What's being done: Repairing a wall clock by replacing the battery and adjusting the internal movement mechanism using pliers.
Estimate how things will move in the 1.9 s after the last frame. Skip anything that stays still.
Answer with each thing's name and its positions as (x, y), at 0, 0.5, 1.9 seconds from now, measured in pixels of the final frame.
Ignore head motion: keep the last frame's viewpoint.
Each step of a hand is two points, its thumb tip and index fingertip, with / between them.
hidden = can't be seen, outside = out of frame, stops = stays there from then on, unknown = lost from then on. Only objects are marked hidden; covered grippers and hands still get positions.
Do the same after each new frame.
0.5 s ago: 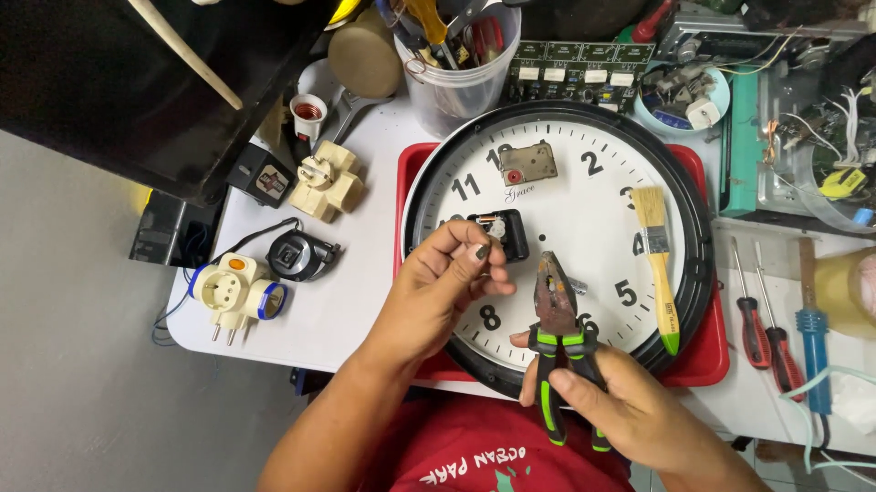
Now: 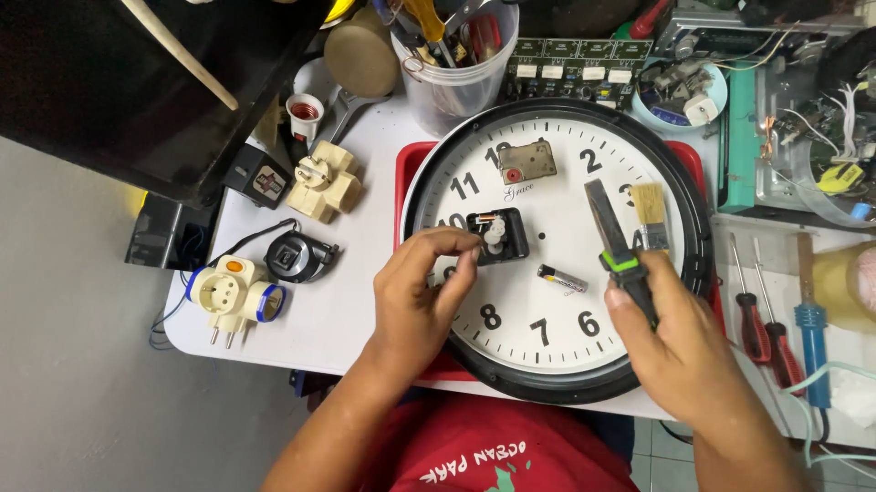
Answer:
pliers with green and black handles: (621, 262) (590, 237) (595, 216)
left hand: (471, 251)/(472, 248) (465, 254)/(463, 250) (510, 253)/(491, 258)
right hand: (614, 296)/(619, 284) (588, 264)/(619, 234) (531, 250)/(531, 248)

